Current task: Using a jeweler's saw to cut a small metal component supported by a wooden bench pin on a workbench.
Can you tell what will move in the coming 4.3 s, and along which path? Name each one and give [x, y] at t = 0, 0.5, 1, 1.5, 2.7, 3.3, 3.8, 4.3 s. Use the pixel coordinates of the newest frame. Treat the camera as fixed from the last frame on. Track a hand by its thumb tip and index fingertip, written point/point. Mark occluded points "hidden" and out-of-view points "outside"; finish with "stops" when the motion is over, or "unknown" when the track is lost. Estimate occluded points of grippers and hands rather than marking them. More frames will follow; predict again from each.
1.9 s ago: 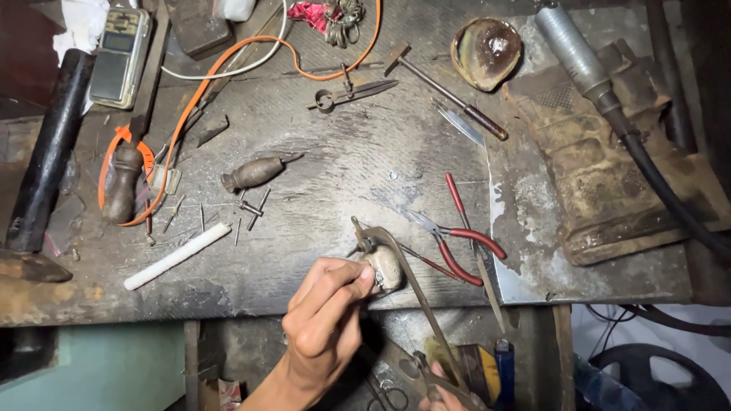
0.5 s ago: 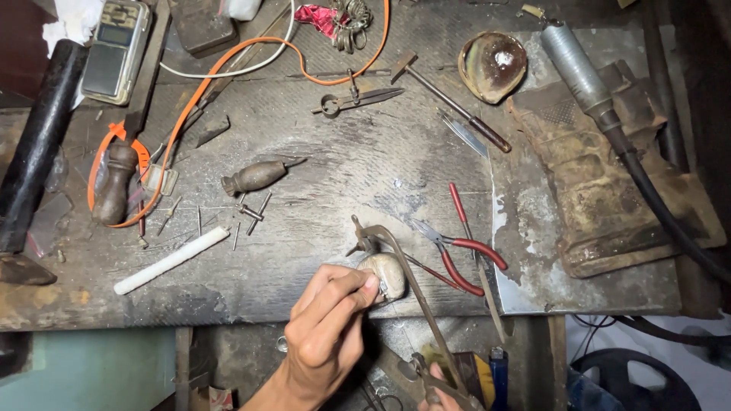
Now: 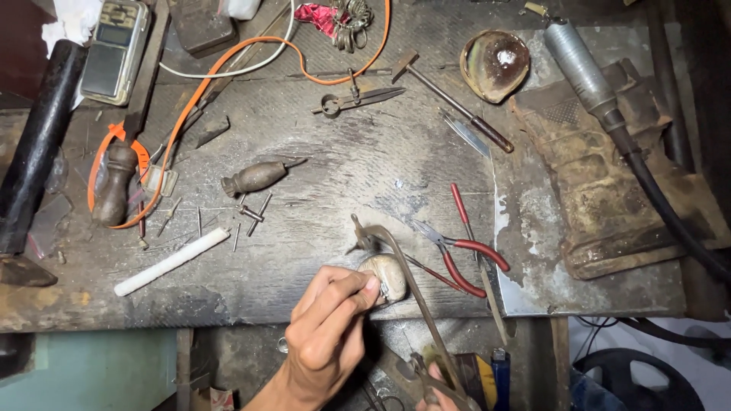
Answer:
jeweler's saw with wooden handle: hidden [421, 319] [416, 314] [415, 316] [425, 316] [445, 315] stops

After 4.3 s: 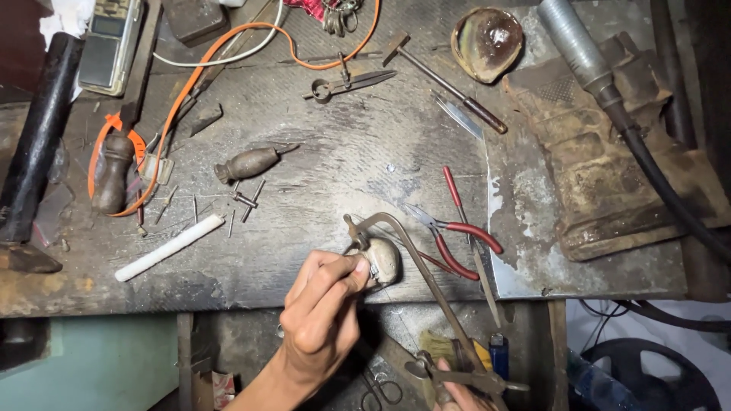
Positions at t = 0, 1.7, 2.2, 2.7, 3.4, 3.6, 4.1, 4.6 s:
jeweler's saw with wooden handle: [443, 303] [555, 285] [510, 217] [629, 217] [720, 227] [701, 237] [590, 240] [546, 248]
small silver ring: [372, 272] [379, 275] hidden hidden hidden hidden [401, 350] [382, 338]
left hand: [363, 276]/[363, 276] [371, 283]/[372, 275] [356, 322]/[366, 321] [418, 347]/[437, 308] [488, 296]/[485, 302] [492, 299]/[492, 305] [408, 361]/[400, 351] [376, 350]/[372, 343]
right hand: [447, 382]/[440, 363] [461, 381]/[465, 354] [399, 314]/[422, 289] [504, 304]/[539, 286] [533, 312]/[575, 299] [529, 317]/[572, 301] [443, 348]/[468, 323] [405, 341]/[424, 322]

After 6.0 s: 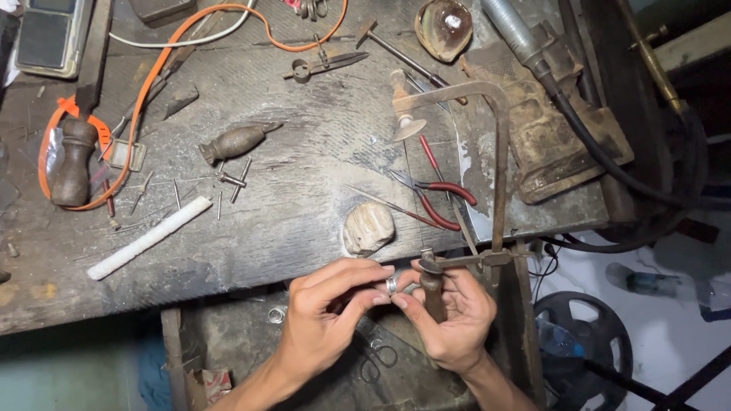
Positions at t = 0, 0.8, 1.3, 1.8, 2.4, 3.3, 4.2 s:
jeweler's saw with wooden handle: [500, 183] [490, 187] [504, 183] [473, 186] [457, 184] [332, 270] [411, 213]
small silver ring: [392, 285] [387, 285] [378, 278] [384, 279] [385, 283] [366, 221] [371, 221]
left hand: [383, 289]/[391, 271] [384, 292]/[380, 257] [367, 280]/[375, 258] [376, 288]/[368, 251] [379, 289]/[370, 260] [370, 231]/[361, 217] [357, 224]/[361, 232]
right hand: [396, 295]/[416, 266] [395, 293]/[412, 268] [400, 287]/[420, 260] [405, 282]/[416, 266] [397, 287]/[411, 269] [405, 343]/[392, 316] [406, 313]/[399, 290]

